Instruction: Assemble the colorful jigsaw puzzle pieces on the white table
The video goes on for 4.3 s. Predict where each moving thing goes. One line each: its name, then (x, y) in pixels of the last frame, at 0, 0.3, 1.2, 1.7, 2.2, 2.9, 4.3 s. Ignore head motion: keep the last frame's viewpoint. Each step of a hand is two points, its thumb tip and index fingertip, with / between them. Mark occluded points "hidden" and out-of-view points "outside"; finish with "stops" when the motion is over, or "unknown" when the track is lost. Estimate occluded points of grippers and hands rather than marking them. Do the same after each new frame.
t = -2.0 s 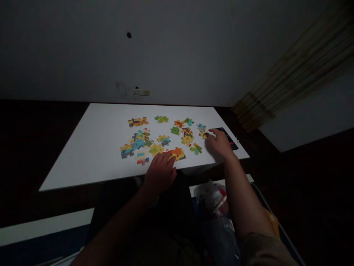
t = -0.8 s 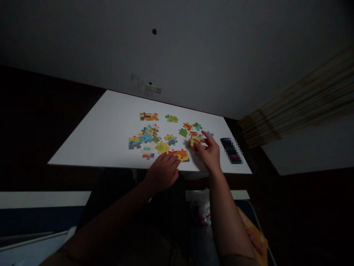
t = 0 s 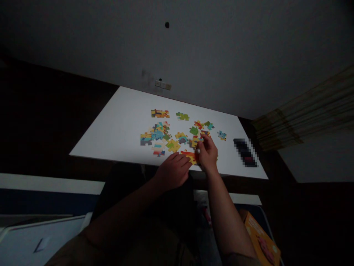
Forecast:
light blue puzzle piece with yellow tabs: (158, 129) (158, 129) (156, 126) (138, 120) (140, 120) (142, 122) (138, 122)
left hand: (187, 170)/(192, 168) (168, 158)/(174, 149) (158, 132)/(161, 123) (144, 122)/(144, 120) (147, 123)/(145, 118) (148, 123)/(150, 119) (191, 160)/(197, 153)
right hand: (198, 142)/(198, 136) (200, 142)/(196, 134) (193, 142)/(193, 144) (202, 139)/(202, 144) (194, 143)/(201, 154) (210, 141)/(210, 153) (191, 127)/(191, 123)

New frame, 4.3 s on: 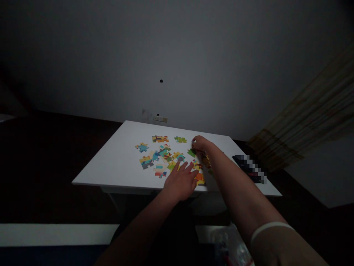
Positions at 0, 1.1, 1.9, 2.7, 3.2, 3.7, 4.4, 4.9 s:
orange lion mane puzzle piece: (195, 143) (190, 159) (188, 164) stops
yellow and red lion face puzzle piece: hidden hidden hidden (206, 154) (205, 154) (208, 153) (195, 165) (197, 162)
left hand: (196, 181)/(201, 173) (193, 181)/(193, 186) (190, 180)/(190, 184) (191, 180)/(193, 176) stops
right hand: (191, 148)/(190, 144) (189, 160)/(187, 157) (184, 166)/(182, 163) (218, 157)/(214, 154) (210, 158)/(205, 152) (207, 154)/(207, 153) (198, 162)/(192, 159) (200, 161)/(197, 155)

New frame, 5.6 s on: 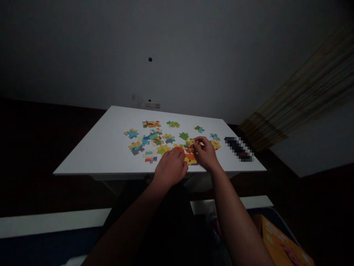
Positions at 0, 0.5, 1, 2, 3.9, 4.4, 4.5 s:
left hand: (184, 162)/(185, 159) (184, 162)/(187, 159) (184, 162)/(186, 160) (196, 161)/(191, 149) (188, 166)/(199, 161) stops
right hand: (193, 144)/(193, 141) (192, 145)/(188, 142) (191, 146)/(188, 144) (214, 146)/(215, 153) unknown

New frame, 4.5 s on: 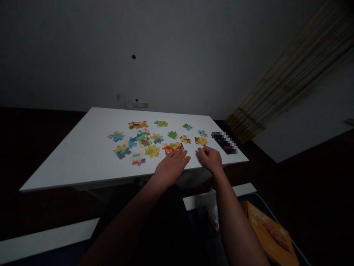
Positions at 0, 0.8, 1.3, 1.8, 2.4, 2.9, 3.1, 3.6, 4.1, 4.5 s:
yellow puzzle piece: (202, 140) (202, 140) (202, 140) (201, 139) (211, 140) (209, 139) (206, 141) (201, 141) stops
left hand: (178, 164)/(189, 159) (180, 167)/(198, 159) (182, 168)/(201, 157) (180, 170)/(187, 157) (181, 170)/(197, 157) (181, 170)/(198, 156) (180, 170)/(196, 157) (182, 169)/(187, 158) (181, 170)/(191, 162) (181, 170)/(190, 161)
right hand: (199, 148)/(203, 157) (199, 149)/(202, 157) (199, 148)/(203, 157) (198, 140)/(202, 137) (212, 143)/(211, 138) (210, 141)/(212, 136) (207, 142)/(207, 138) (200, 141)/(202, 138) stops

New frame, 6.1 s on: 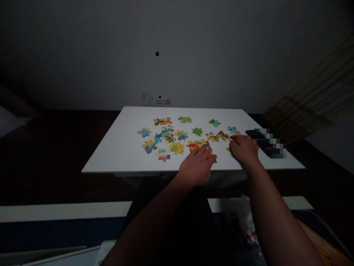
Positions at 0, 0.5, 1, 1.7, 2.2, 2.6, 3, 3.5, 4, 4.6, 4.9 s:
yellow, blue and gray puzzle piece: (181, 135) (181, 135) (181, 135) (181, 135) (181, 135) (181, 135) (181, 135) (180, 134) (163, 145) (155, 148) (154, 149)
left hand: (209, 168)/(214, 158) (209, 169)/(214, 158) (208, 169)/(214, 158) (208, 169)/(216, 159) (161, 146)/(160, 132) (153, 149)/(151, 138) (151, 151)/(152, 138) (150, 153)/(154, 139) (148, 153)/(152, 136) (149, 154)/(153, 138) (147, 156)/(153, 144)
right hand: (233, 139)/(233, 137) (233, 139)/(232, 137) (233, 139)/(232, 137) (233, 140)/(232, 137) (233, 139)/(231, 137) (236, 136)/(233, 133) (187, 138)/(180, 128) (184, 136)/(178, 128) (162, 146)/(156, 141) (158, 144)/(152, 143) (158, 146)/(150, 144)

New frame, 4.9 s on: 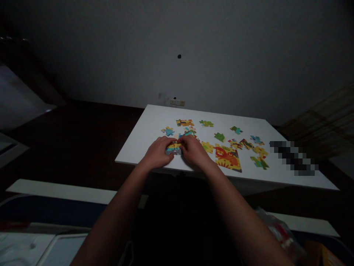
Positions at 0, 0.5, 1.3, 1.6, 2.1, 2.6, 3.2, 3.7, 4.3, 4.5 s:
orange and yellow joined puzzle section: (185, 123) (185, 123) (185, 123) (185, 123) (185, 123) (184, 123) (184, 124) (184, 123) (167, 145) (165, 145)
left hand: (170, 154)/(176, 143) (169, 155)/(173, 143) (170, 154)/(172, 146) (171, 154)/(173, 148) (171, 153)/(175, 148) (171, 153)/(175, 148) (172, 157)/(179, 153) (171, 160)/(181, 157) (165, 171)/(175, 164) (164, 172)/(173, 164)
right hand: (181, 145)/(173, 142) (178, 148)/(174, 148) (176, 155)/(173, 148) (176, 156)/(173, 148) (175, 159)/(170, 148) (191, 124)/(188, 122) (184, 127)/(179, 122) (185, 125)/(181, 118) (167, 142)/(166, 144) (165, 143)/(164, 144)

